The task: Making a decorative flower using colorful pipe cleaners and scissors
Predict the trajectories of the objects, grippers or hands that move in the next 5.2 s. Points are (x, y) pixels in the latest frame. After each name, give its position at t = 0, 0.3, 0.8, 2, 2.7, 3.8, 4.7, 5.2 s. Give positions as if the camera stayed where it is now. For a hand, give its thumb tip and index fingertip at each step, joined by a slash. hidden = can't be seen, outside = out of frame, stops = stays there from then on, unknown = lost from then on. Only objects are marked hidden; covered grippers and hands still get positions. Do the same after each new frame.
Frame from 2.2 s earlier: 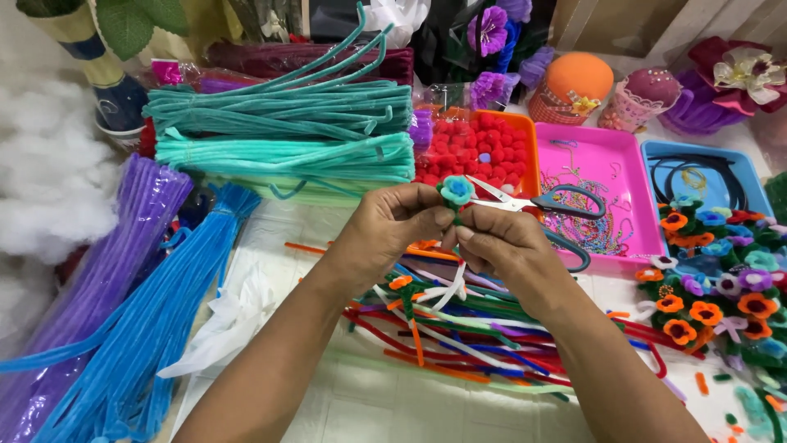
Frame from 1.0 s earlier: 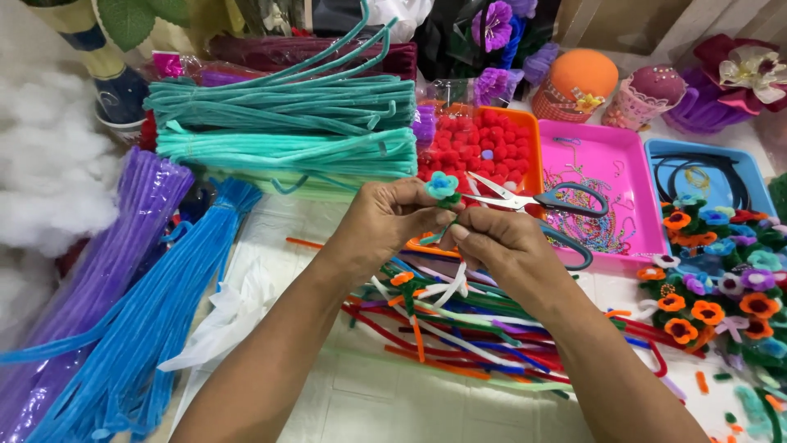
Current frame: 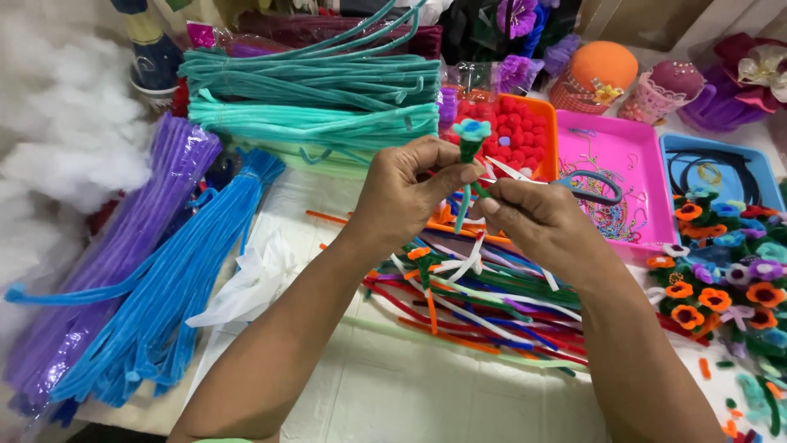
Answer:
light blue pipe cleaner flower with green stem: (471, 135) (465, 121) (405, 178) (463, 266) (462, 276) (434, 252) (470, 218) (470, 222)
orange pipe cleaner flower with green stem: (419, 256) (419, 256) (419, 256) (419, 256) (419, 256) hidden (421, 256) (413, 234)
left hand: (474, 172)/(472, 172) (468, 157)/(469, 160) (418, 215)/(419, 212) (465, 289)/(464, 287) (450, 280)/(457, 268) (437, 262)/(438, 261) (439, 267)/(405, 270) (426, 261)/(414, 262)
right hand: (489, 200)/(481, 223) (475, 246)/(480, 239) (489, 205)/(489, 227) (480, 268)/(461, 266) (475, 282)/(470, 298) (471, 267)/(447, 273) (488, 250)/(470, 258) (481, 254)/(467, 256)

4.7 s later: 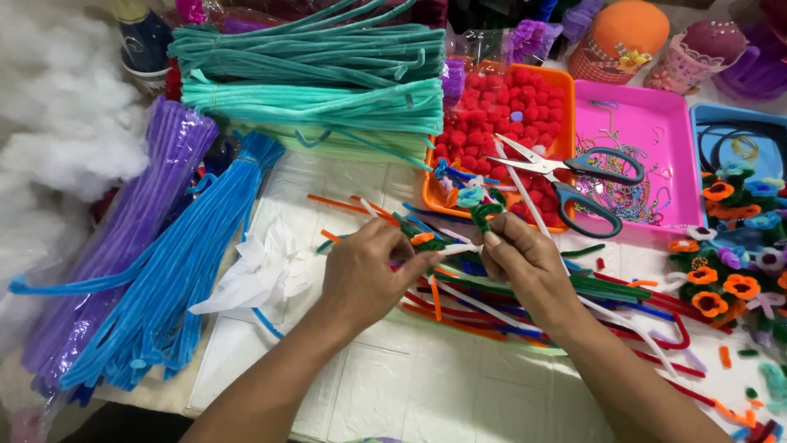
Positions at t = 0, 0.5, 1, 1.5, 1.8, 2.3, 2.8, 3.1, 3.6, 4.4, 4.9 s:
light blue pipe cleaner flower with green stem: (475, 202) (474, 206) (495, 167) (527, 132) (537, 131) (561, 110) (575, 92) (518, 123) (526, 129) (502, 128) (496, 118)
orange pipe cleaner flower with green stem: (423, 241) (415, 218) (469, 147) (497, 106) (499, 110) (490, 108) (467, 93) (482, 101) (509, 107) (472, 113) (467, 107)
left hand: (440, 255)/(406, 257) (427, 247)/(416, 248) (480, 192)/(471, 180) (514, 149)/(506, 139) (526, 160)/(519, 152) (518, 154)/(523, 146) (490, 128)/(492, 122) (507, 140)/(507, 132) (512, 152)/(518, 139) (511, 154)/(515, 140) (506, 148)/(510, 135)
right hand: (493, 236)/(474, 244) (486, 240)/(471, 241) (516, 204)/(496, 209) (522, 189)/(514, 194) (533, 190)/(522, 192) (556, 183)/(543, 177) (603, 141)/(571, 139) (533, 172)/(502, 179) (523, 166)/(500, 189) (519, 184)/(499, 198) (526, 181)/(515, 173)

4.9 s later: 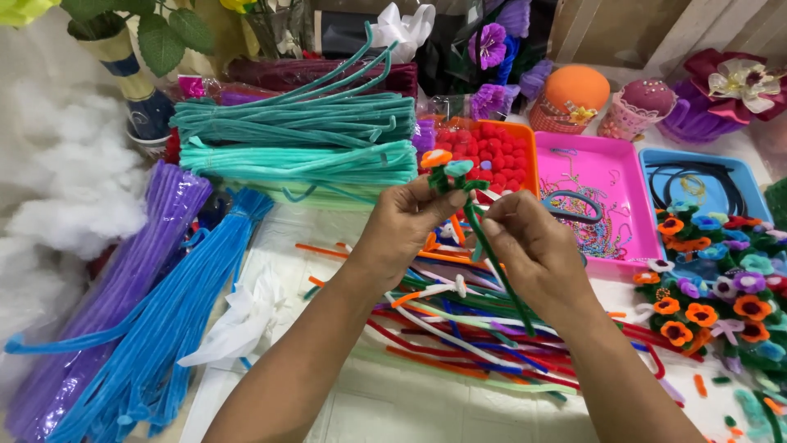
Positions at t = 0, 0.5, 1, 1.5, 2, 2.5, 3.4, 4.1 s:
light blue pipe cleaner flower with green stem: (459, 174) (460, 179) (458, 175) (452, 168) (455, 172) (480, 203) (488, 198) (502, 213)
orange pipe cleaner flower with green stem: (437, 162) (440, 162) (436, 159) (430, 159) (433, 164) (457, 188) (466, 183) (478, 198)
left hand: (469, 199)/(473, 187) (464, 205)/(474, 193) (461, 201)/(471, 197) (465, 198)/(463, 179) (463, 196)/(458, 186) (480, 233)/(490, 218) (484, 229)/(487, 225) (494, 241)/(495, 236)
right hand: (490, 227)/(480, 220) (501, 235)/(494, 236) (517, 239)/(517, 253) (486, 244)/(466, 245) (503, 249)/(480, 271) (515, 209)/(516, 239) (523, 261)/(505, 245) (568, 227)/(556, 237)

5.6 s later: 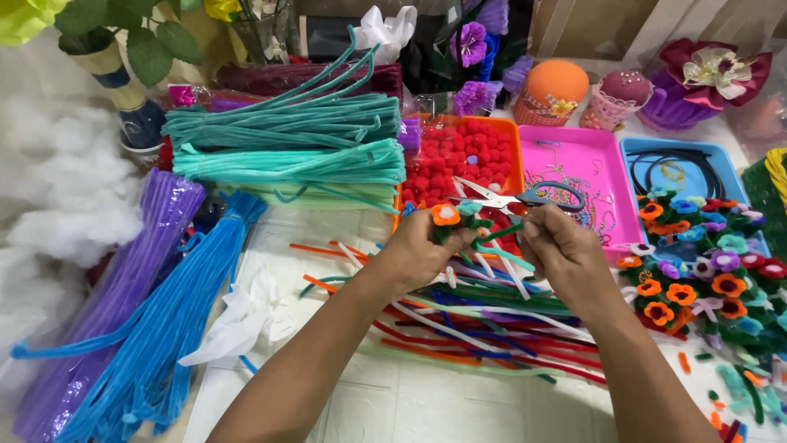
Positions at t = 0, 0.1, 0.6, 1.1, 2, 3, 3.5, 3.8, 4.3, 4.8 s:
light blue pipe cleaner flower with green stem: (469, 212) (465, 211) (468, 223) (440, 232) (456, 228) (455, 233) (444, 239) (452, 235) stops
orange pipe cleaner flower with green stem: (445, 217) (449, 220) (447, 231) (414, 251) (409, 224) (438, 215) (434, 218) (427, 220) (432, 227) (433, 233)
left hand: (478, 233)/(479, 231) (467, 233)/(464, 231) (475, 241)/(464, 248) (459, 248)/(454, 251) (440, 254)/(450, 245) (452, 257)/(455, 248) (444, 249)/(450, 251) (440, 250)/(448, 246) (440, 265)/(447, 255) (449, 261)/(451, 251)
right hand: (530, 228)/(522, 239) (530, 237)/(519, 246) (487, 259)/(497, 247) (456, 264)/(463, 281) (461, 256)/(461, 269) (456, 262)/(461, 279) (448, 267)/(453, 282) (452, 267)/(455, 277) stops

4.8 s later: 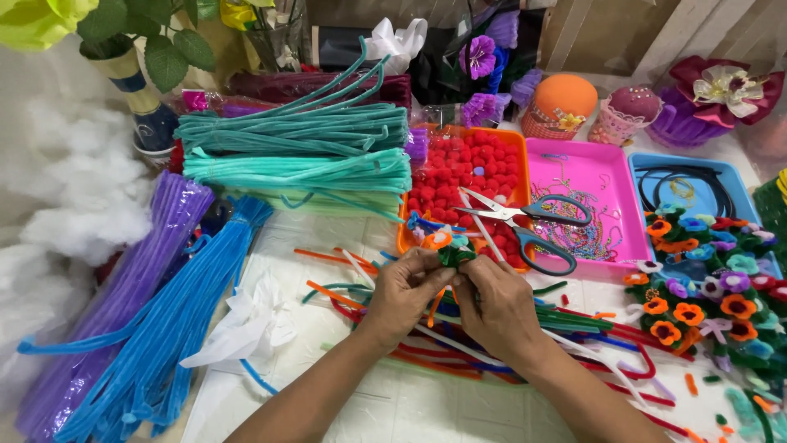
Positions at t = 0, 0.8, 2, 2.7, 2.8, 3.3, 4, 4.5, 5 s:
light blue pipe cleaner flower with green stem: (459, 245) (451, 244) (437, 238) (458, 250) (463, 254) (463, 250) (462, 248) (463, 267) (456, 260)
orange pipe cleaner flower with green stem: (438, 241) (430, 239) (419, 230) (445, 233) (451, 236) (447, 230) (448, 227) (465, 241) (466, 235)
left hand: (453, 270)/(455, 260) (449, 266)/(449, 264) (440, 257)/(439, 255) (439, 268)/(448, 267) (451, 272)/(459, 269) (442, 265)/(444, 256) (429, 262)/(433, 262) (426, 265)/(432, 257) (463, 297)/(466, 307)
right hand: (456, 272)/(459, 283) (451, 275)/(452, 284) (448, 281)/(441, 282) (478, 263)/(469, 270) (460, 281)/(445, 285) (458, 281)/(457, 281) (460, 278)/(454, 282) (458, 297)/(463, 310) (467, 300)/(479, 312)

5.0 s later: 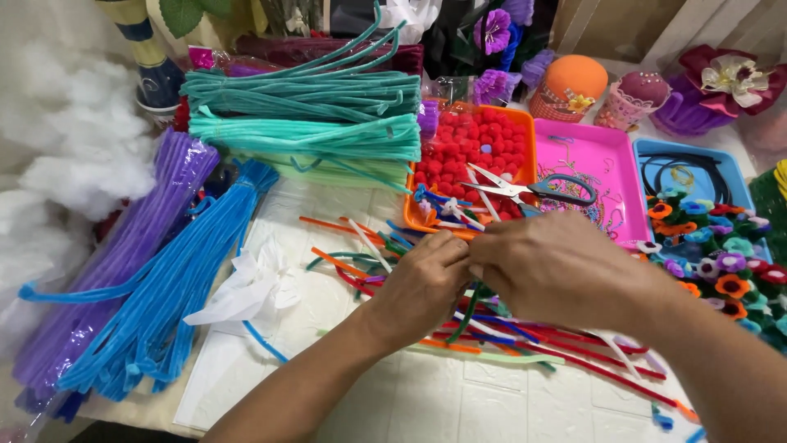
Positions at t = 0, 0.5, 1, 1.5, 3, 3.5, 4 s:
light blue pipe cleaner flower with green stem: (466, 230) (459, 222) (455, 209) (467, 215) (448, 214) stops
orange pipe cleaner flower with green stem: (478, 205) (480, 197) (463, 188) (464, 191) (429, 200) (424, 206) (426, 208)
left hand: (476, 261)/(478, 271) (441, 222)/(449, 226) (446, 226)/(448, 232) (441, 230)/(440, 231) (448, 230)/(451, 222) (452, 234)/(443, 230) (451, 236)/(441, 234)
right hand: (479, 265)/(489, 278) (474, 247)/(450, 253) (475, 229)/(467, 226) (451, 235)/(452, 232) (470, 235)/(466, 237) (472, 234)/(472, 234) (473, 237)/(471, 232)

